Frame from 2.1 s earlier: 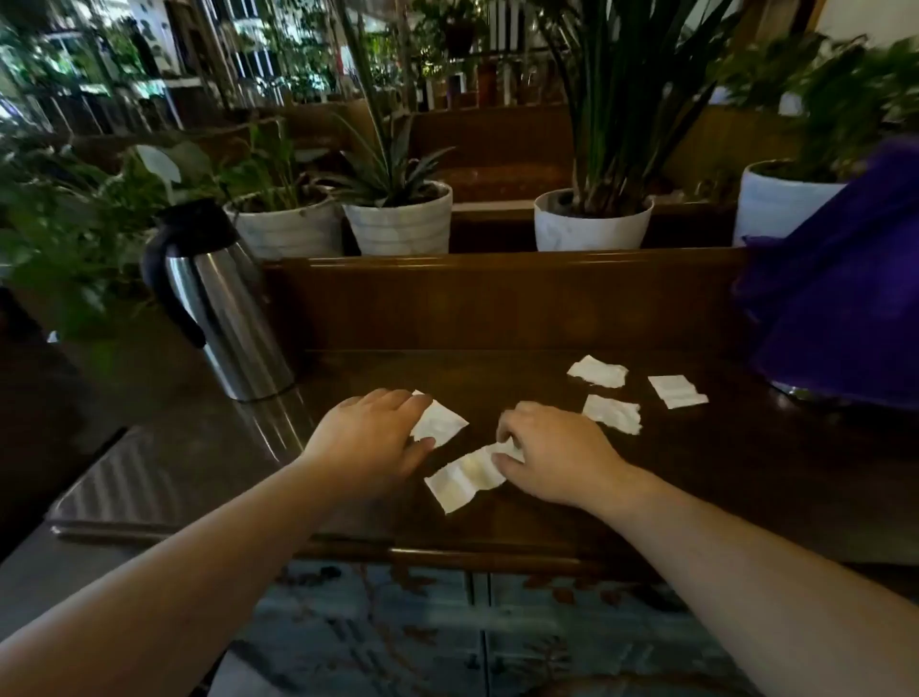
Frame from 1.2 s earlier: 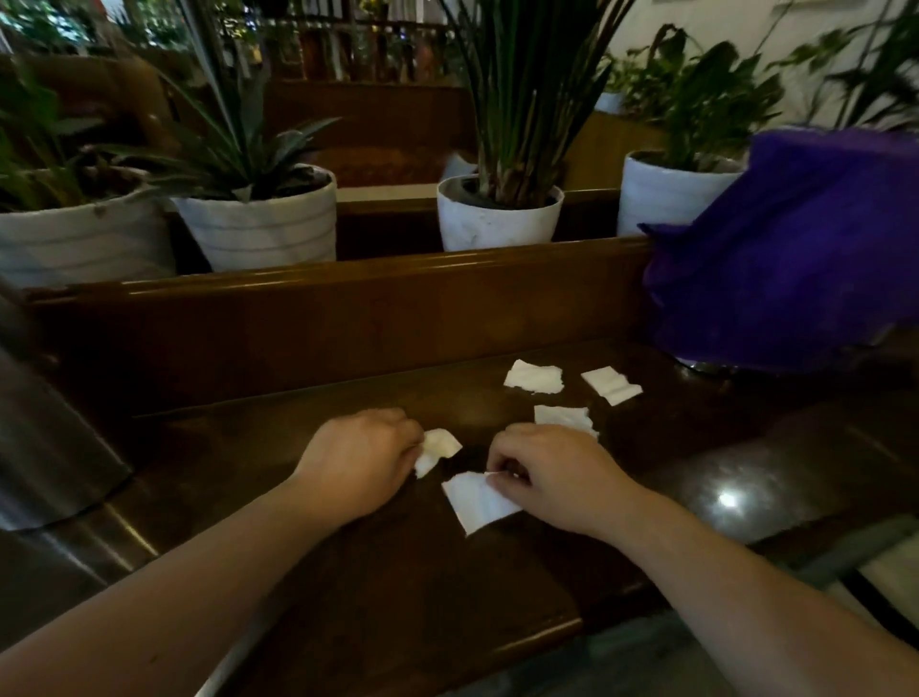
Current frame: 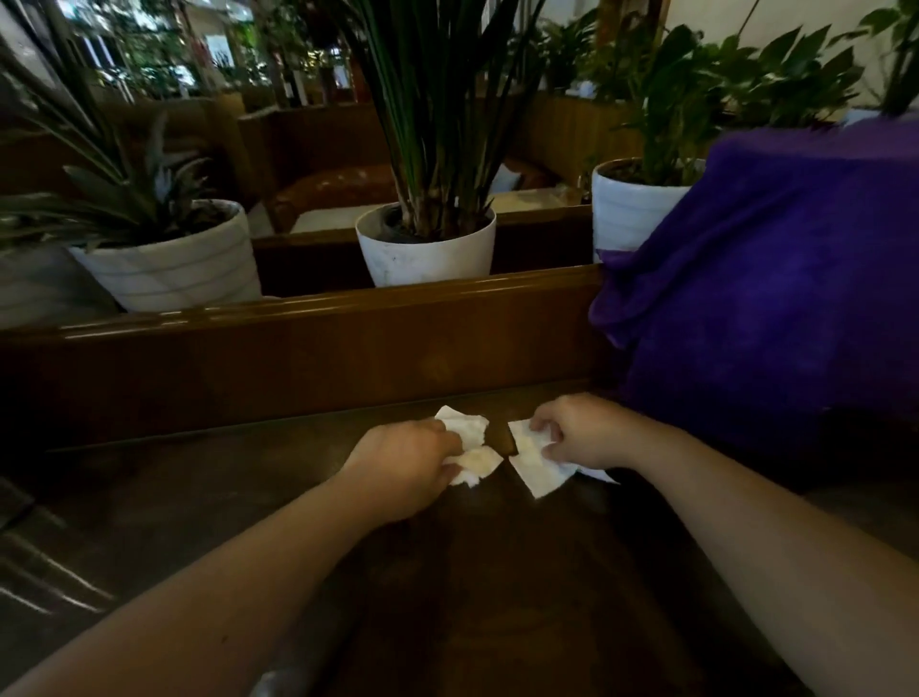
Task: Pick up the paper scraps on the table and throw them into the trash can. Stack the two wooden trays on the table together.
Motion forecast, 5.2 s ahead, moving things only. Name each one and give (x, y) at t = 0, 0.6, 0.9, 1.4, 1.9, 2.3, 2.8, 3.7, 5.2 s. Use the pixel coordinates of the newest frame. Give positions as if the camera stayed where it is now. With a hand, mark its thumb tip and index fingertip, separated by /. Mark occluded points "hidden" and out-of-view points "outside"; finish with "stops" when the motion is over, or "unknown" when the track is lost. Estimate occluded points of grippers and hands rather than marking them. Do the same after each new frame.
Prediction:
white paper scrap: (478, 461) (472, 437) (504, 467) outside outside outside outside hidden hidden
long white paper scrap: (549, 471) (567, 484) (580, 521) outside outside outside outside hidden hidden
torn white paper scrap: (462, 424) (462, 451) (494, 486) outside outside hidden hidden hidden hidden
square white paper scrap: (528, 435) (549, 458) (568, 481) outside outside hidden hidden hidden hidden
left hand: (461, 462)/(463, 451) (456, 441)/(460, 429) (490, 470)/(499, 446) outside outside outside outside outside unknown
right hand: (541, 447)/(524, 429) (561, 461)/(557, 460) (577, 490)/(578, 485) outside outside outside outside outside unknown

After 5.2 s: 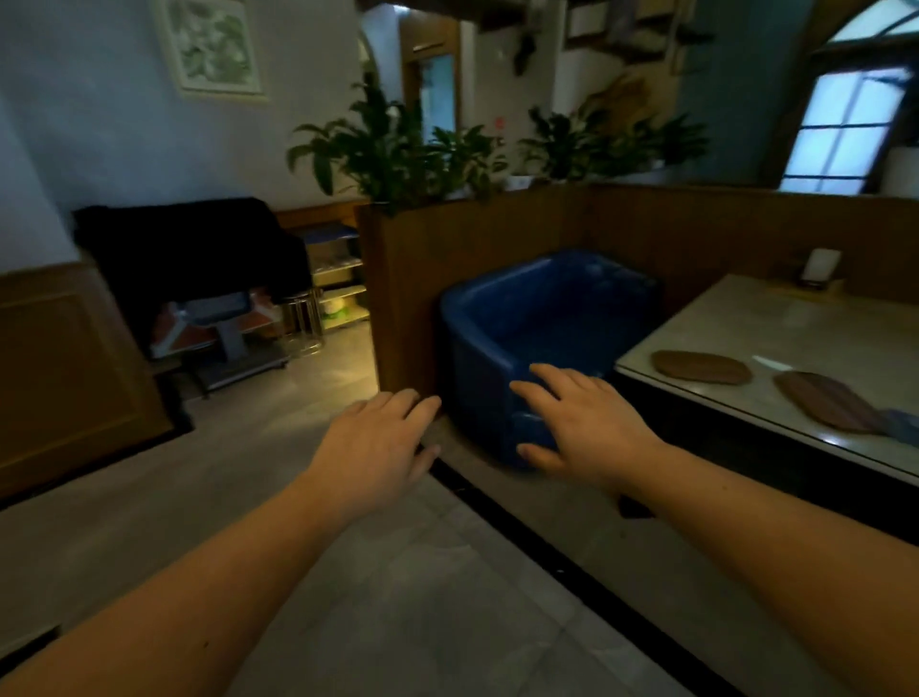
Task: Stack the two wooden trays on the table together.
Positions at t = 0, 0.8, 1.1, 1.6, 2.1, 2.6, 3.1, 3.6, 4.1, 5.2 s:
plain brown wooden tray: (701, 368) (701, 368) (701, 368) (701, 368) (701, 368) (693, 366) (700, 367) (785, 372) (819, 396) (821, 400)
left hand: (443, 444)/(443, 391) (653, 329)/(657, 308) (659, 321)/(661, 305) (681, 320)/(680, 310) (674, 329)/(666, 326) (658, 349)/(649, 352) (663, 347)/(661, 347) (745, 346)/(751, 346) (802, 367)/(804, 367) (807, 371)/(799, 373)
right hand: (515, 444)/(511, 374) (711, 359)/(725, 331) (723, 347)/(738, 326) (744, 341)/(756, 333) (743, 348)/(754, 349) (744, 367)/(756, 375) (744, 380)/(753, 384) (827, 393)/(837, 396) (850, 420)/(850, 428) (864, 420)/(860, 431)

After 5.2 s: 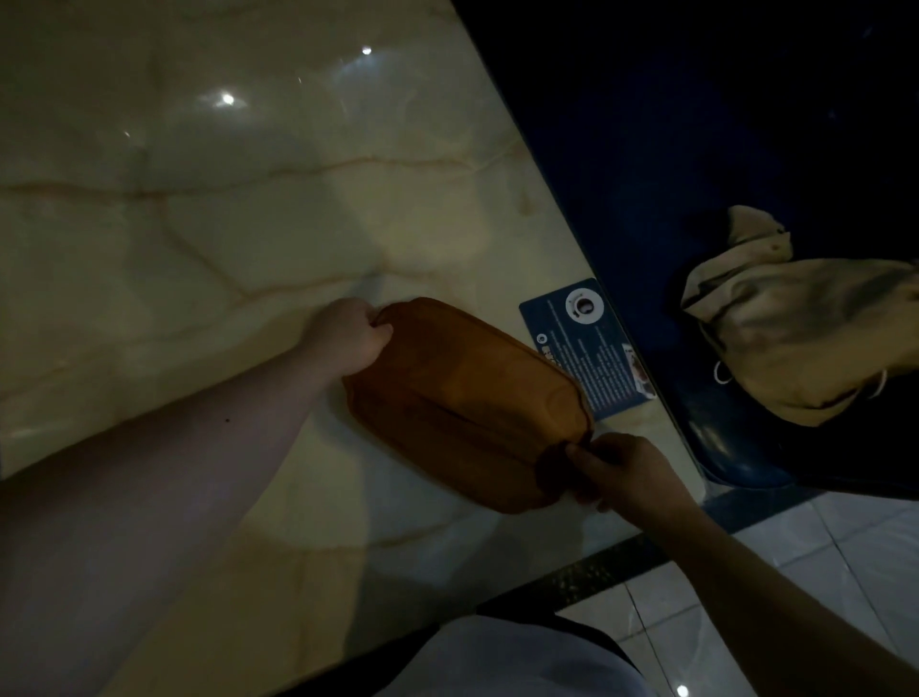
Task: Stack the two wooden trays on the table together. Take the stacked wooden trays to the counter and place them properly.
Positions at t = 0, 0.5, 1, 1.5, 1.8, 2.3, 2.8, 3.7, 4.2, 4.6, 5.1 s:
plain brown wooden tray: (467, 404) (467, 407) (429, 360) outside hidden hidden hidden hidden hidden hidden hidden
dark-striped wooden tray: hidden hidden (433, 378) outside hidden hidden hidden hidden hidden hidden hidden
left hand: (388, 325)/(378, 327) (389, 333)/(386, 328) (273, 350)/(275, 340) outside unknown
right hand: (566, 446)/(574, 469) (573, 446)/(577, 451) (546, 332)/(548, 306) (141, 445)/(83, 417) unknown

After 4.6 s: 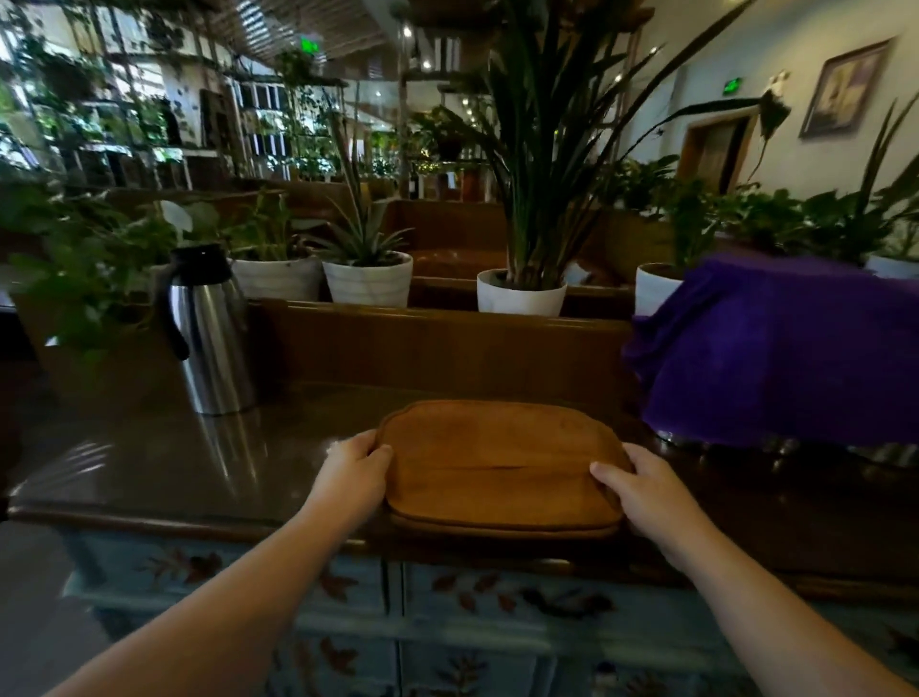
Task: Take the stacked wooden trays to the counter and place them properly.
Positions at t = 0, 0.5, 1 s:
plain brown wooden tray: (501, 466) (499, 424) (503, 419)
dark-striped wooden tray: (501, 480) (498, 433) hidden
left hand: (387, 444)/(403, 447) (417, 407)/(420, 405) (433, 403)/(429, 400)
right hand: (587, 454)/(590, 444) (559, 415)/(572, 412) (556, 411)/(568, 413)

